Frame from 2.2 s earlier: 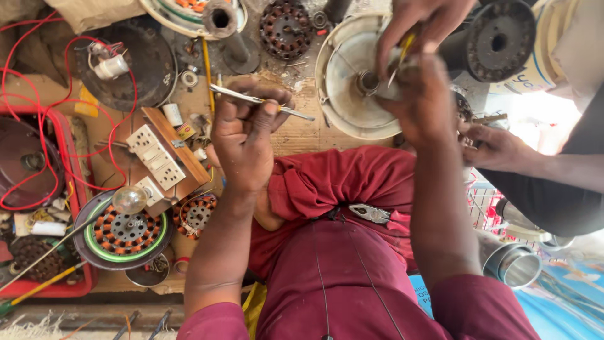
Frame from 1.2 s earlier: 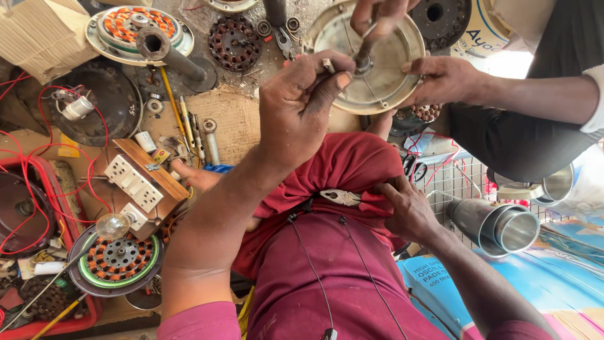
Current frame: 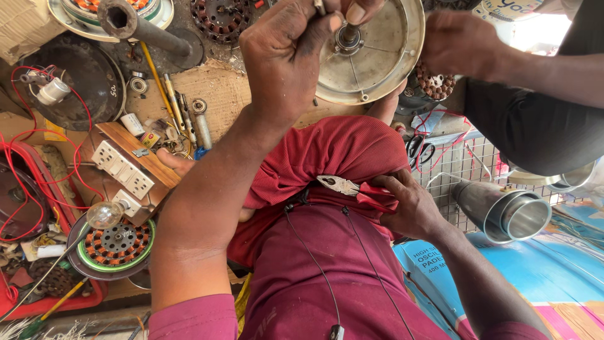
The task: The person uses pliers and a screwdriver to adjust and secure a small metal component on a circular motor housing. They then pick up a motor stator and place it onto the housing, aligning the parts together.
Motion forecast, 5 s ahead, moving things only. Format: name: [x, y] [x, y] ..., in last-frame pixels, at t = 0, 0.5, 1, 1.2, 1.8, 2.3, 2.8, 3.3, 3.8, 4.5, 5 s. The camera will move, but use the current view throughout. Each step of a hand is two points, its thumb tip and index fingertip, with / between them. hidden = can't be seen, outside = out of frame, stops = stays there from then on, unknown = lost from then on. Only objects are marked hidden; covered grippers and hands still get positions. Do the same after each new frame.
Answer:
red-handled combination pliers: [361, 191] [360, 191] [361, 192] [361, 192] [366, 189] [372, 44] [346, 40] [349, 15] [322, 24] [355, 28] [360, 34]
thin yellow-handled screwdriver: [320, 8] [316, 6] [311, 2] [311, 1] [326, 5] [344, 26] hidden hidden hidden hidden hidden
left hand: [337, 14]/[334, 18] [334, 12]/[328, 9] [327, 6]/outside [328, 6]/outside [341, 10]/[341, 8] [347, 28]/[350, 12] [345, 22]/[346, 6] [343, 1]/outside [342, 6]/[348, 2] [366, 23]/[370, 22] [347, 25]/[350, 26]
right hand: [376, 220]/[373, 180] [376, 220]/[374, 181] [378, 220]/[375, 182] [382, 220]/[374, 182] [398, 221]/[384, 180] [397, 115]/[394, 48] [395, 101]/[378, 36] [400, 87]/[392, 2] [385, 77]/[356, 15] [405, 95]/[387, 28] [405, 92]/[384, 33]

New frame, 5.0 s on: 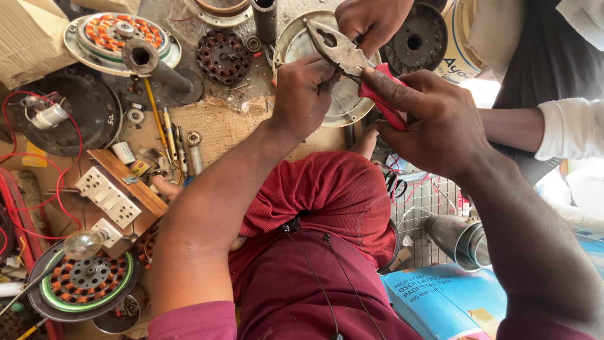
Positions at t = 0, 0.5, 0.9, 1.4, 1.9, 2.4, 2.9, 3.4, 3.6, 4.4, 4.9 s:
red-handled combination pliers: [362, 75] [371, 77] [388, 93] [413, 56] [420, 69] [408, 71] [359, 77] [355, 80] [423, 35] [439, 74] [429, 78]
thin yellow-handled screwdriver: hidden hidden hidden [312, 45] [322, 50] [327, 55] [319, 55] [312, 55] [309, 55] [304, 59] [311, 59]
left hand: [338, 73]/[341, 73] [343, 77]/[348, 69] [331, 74]/[330, 77] [322, 53]/[321, 40] [331, 59]/[331, 53] [335, 63]/[334, 52] [345, 68]/[345, 59] [338, 65]/[340, 54] [321, 54]/[324, 48] [314, 61]/[318, 51] [326, 62]/[327, 55]
right hand: [386, 126]/[371, 79] [384, 127]/[364, 65] [385, 133]/[385, 75] [401, 122]/[425, 52] [407, 133]/[432, 64] [403, 133]/[421, 66] [369, 128]/[366, 77] [372, 130]/[368, 94] [406, 105]/[420, 59] [412, 134]/[453, 70] [405, 136]/[441, 74]

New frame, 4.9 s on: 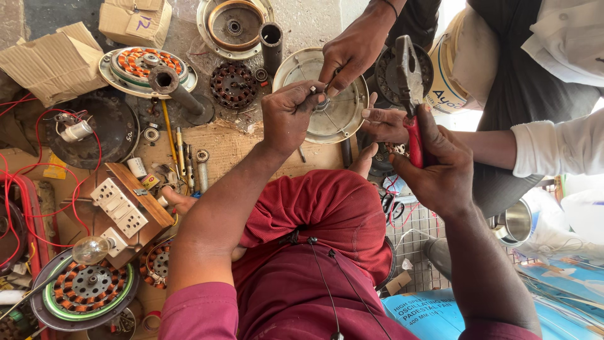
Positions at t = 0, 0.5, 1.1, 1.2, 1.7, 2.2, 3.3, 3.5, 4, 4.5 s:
red-handled combination pliers: [412, 109] [383, 106] [359, 106] [388, 80] [402, 103] [401, 105] [349, 118] [350, 116] [390, 116] [445, 117]
thin yellow-handled screwdriver: [312, 92] [325, 94] [304, 89] [301, 89] [311, 94] [318, 94] hidden hidden [337, 92] [315, 85]
left hand: [325, 95]/[326, 88] [333, 96]/[335, 88] [317, 88]/[319, 85] [310, 89]/[312, 86] [319, 96]/[322, 89] [327, 97]/[329, 89] [339, 104]/[342, 99] [339, 103]/[341, 102] [334, 101]/[339, 98] [322, 90]/[323, 86]
right hand: [394, 158]/[421, 104] [380, 154]/[386, 103] [360, 135]/[363, 93] [375, 135]/[391, 86] [389, 152]/[411, 98] [391, 155]/[411, 100] [360, 159]/[352, 117] [362, 160]/[353, 117] [359, 152]/[360, 138] [407, 165]/[439, 116]

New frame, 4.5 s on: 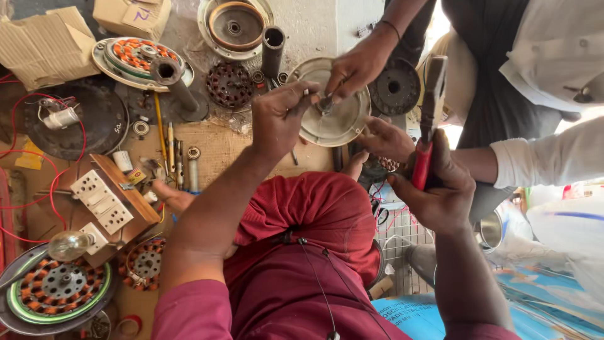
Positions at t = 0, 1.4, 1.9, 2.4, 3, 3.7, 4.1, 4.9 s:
red-handled combination pliers: [427, 130] [390, 137] [344, 123] [385, 116] [398, 129] [389, 134] [365, 123] [400, 118]
thin yellow-handled screwdriver: [306, 93] [328, 110] hidden hidden [307, 103] [316, 104] [318, 105] [322, 105]
left hand: [312, 99]/[314, 95] [336, 114]/[337, 106] [332, 114]/[336, 108] [314, 106]/[317, 100] [317, 106]/[318, 102] [324, 109]/[326, 99] [323, 110]/[328, 100] [321, 115]/[325, 105]
right hand: [391, 174]/[422, 129] [377, 183]/[397, 135] [358, 160]/[351, 116] [360, 155]/[378, 119] [382, 178]/[408, 129] [378, 180]/[399, 135] [364, 164]/[369, 120] [344, 169]/[344, 156]

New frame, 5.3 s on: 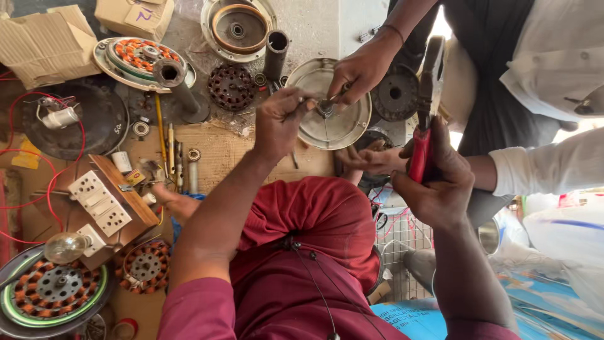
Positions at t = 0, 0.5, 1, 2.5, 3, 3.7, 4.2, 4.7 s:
red-handled combination pliers: [425, 118] [409, 129] [387, 126] [416, 124] [403, 131] [369, 117] [372, 126] [331, 251]
thin yellow-handled screwdriver: [302, 100] [322, 108] [334, 114] [314, 98] [316, 96] [322, 100] [266, 126] [225, 146]
left hand: [313, 105]/[315, 99] [330, 113]/[332, 104] [337, 119]/[339, 110] [323, 103]/[323, 92] [324, 99]/[326, 90] [328, 106]/[331, 96] [320, 113]/[327, 107] [192, 137]/[199, 137]
right hand: [396, 174]/[433, 120] [394, 180]/[419, 128] [382, 176]/[395, 126] [396, 173]/[427, 124] [390, 181]/[414, 133] [372, 162]/[378, 112] [361, 161]/[374, 118] [360, 273]/[339, 247]

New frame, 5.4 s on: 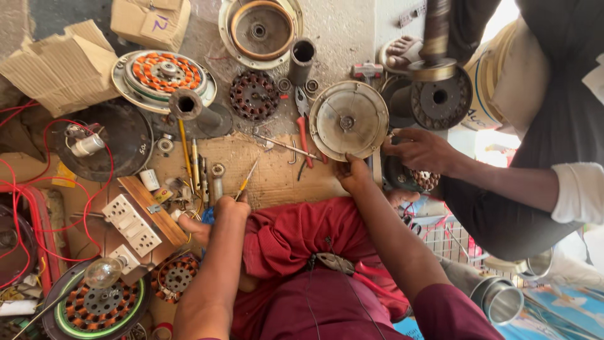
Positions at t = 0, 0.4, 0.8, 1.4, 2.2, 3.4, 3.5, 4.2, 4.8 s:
thin yellow-handled screwdriver: [244, 184] [232, 182] stops
cream circular motor housing cover: [348, 121] [337, 133] [294, 217] [262, 246] [254, 235] [286, 163] [304, 142] [328, 130] [329, 136]
orange-coil stator in cream housing: [164, 79] [164, 79] [164, 79] [164, 79] [164, 79] [164, 79] [164, 79] [157, 90] [68, 140]
left hand: [224, 195]/[226, 192] [230, 185]/[234, 185] [251, 215]/[264, 194] [242, 271]/[242, 244] [231, 247]/[229, 217] [234, 196]/[228, 187] [234, 191]/[227, 183] [144, 81]/[135, 84] [49, 187]/[32, 169]
right hand: [345, 148]/[341, 149] [355, 161]/[359, 155] [349, 218]/[344, 178] [324, 234]/[315, 193] [313, 224]/[303, 198] [333, 172]/[331, 146] [341, 163]/[341, 139] [353, 153]/[360, 133] [351, 157]/[359, 144]

